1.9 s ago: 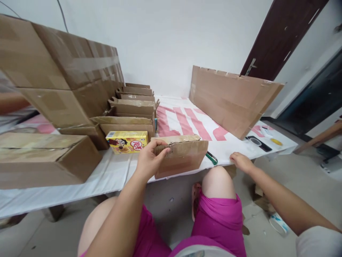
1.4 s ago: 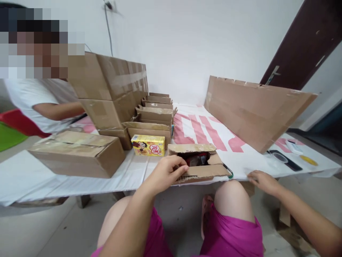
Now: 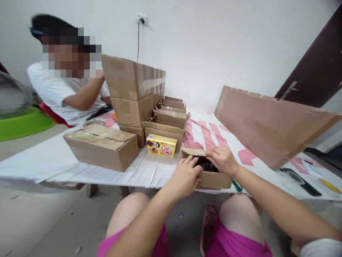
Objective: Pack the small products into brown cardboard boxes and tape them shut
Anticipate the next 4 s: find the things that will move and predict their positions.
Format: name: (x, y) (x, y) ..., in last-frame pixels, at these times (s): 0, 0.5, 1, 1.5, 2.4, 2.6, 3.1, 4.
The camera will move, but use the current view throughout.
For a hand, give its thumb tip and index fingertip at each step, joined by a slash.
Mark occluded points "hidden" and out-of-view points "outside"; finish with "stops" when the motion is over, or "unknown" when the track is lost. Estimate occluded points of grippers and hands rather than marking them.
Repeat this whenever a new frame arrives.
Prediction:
left hand: (199, 179)/(202, 173) (199, 179)/(202, 174) (199, 179)/(203, 175) (200, 178)/(203, 174) (201, 188)/(204, 182) (202, 189)/(203, 182) (192, 163)/(191, 154) (183, 157)/(184, 153)
right hand: (209, 156)/(206, 156) (214, 157)/(212, 159) (219, 159)/(218, 157) (221, 163)/(220, 155) (217, 146)/(218, 141) (212, 153)/(212, 156) (220, 156)/(213, 149) (235, 168)/(231, 174)

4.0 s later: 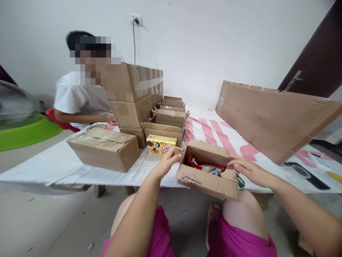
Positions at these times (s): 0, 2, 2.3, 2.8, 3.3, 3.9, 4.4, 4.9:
small brown cardboard box: (208, 171) (165, 156) (161, 156) (159, 156) (159, 156) (159, 156) (160, 156) (161, 153)
red snack packet: (206, 168) (248, 158) (212, 173) (212, 173) (214, 171) (229, 145) (209, 167) (210, 168)
left hand: (181, 156)/(183, 152) (147, 173)/(139, 153) (138, 169)/(137, 150) (194, 193)/(199, 180) (207, 181)/(196, 165) (227, 157)/(216, 140) (157, 180)/(145, 176) (167, 170)/(147, 163)
right hand: (235, 165)/(231, 171) (257, 157)/(254, 155) (226, 169)/(225, 168) (220, 172)/(229, 162) (218, 174)/(226, 167) (228, 141)/(228, 141) (214, 165)/(217, 162) (215, 164)/(217, 163)

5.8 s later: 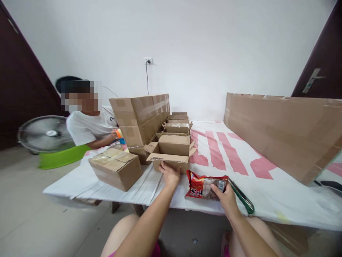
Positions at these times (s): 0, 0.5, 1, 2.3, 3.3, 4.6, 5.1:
small brown cardboard box: (172, 154) (175, 145) (176, 142) stops
red snack packet: (206, 186) (203, 189) (202, 189) (171, 156) stops
small brown cardboard box with taped flaps: (115, 168) (115, 168) (115, 168) (118, 169) (207, 182) stops
green utility knife: (242, 196) (242, 196) (242, 196) (242, 196) (242, 196) (247, 205) (234, 154)
left hand: (180, 166)/(162, 162) (181, 156)/(167, 151) (182, 150)/(174, 148) (105, 152)/(91, 149) (177, 176)/(175, 184) (180, 177)/(182, 168) (181, 176)/(184, 174)
right hand: (213, 185)/(216, 179) (210, 189)/(212, 183) (209, 188)/(213, 184) (206, 193)/(205, 192) unknown

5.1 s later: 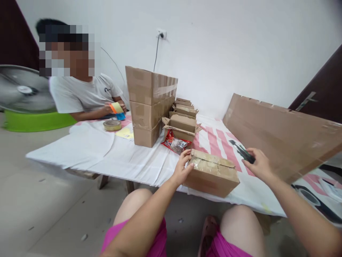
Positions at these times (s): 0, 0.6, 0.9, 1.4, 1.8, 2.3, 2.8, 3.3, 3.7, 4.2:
green utility knife: (243, 152) (214, 160) (220, 163) (234, 168) (245, 175) (243, 194) stops
left hand: (194, 163)/(194, 162) (194, 164)/(193, 162) (194, 164)/(194, 162) (195, 164)/(194, 163) (195, 164)/(196, 162) (195, 164)/(197, 166) stops
right hand: (243, 160)/(244, 152) (226, 158)/(214, 158) (237, 162)/(223, 161) (248, 166)/(236, 165) (243, 176)/(245, 171) (243, 162)/(240, 160) (220, 164)/(216, 162) (217, 163)/(216, 165) (217, 163)/(216, 165) (228, 171)/(227, 173)

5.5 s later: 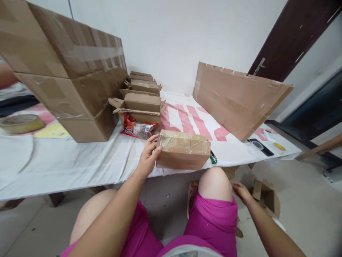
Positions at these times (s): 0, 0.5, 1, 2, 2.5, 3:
left hand: (162, 147)/(163, 150) (164, 153)/(165, 151) stops

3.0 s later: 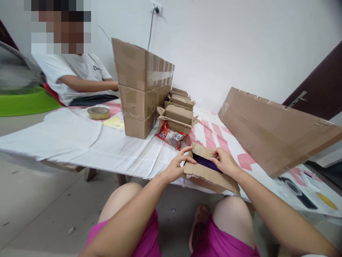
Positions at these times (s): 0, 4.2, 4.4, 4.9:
right hand: (212, 159)/(212, 157) (259, 219)/(258, 218) (266, 192)/(264, 190) (211, 166)/(204, 156)

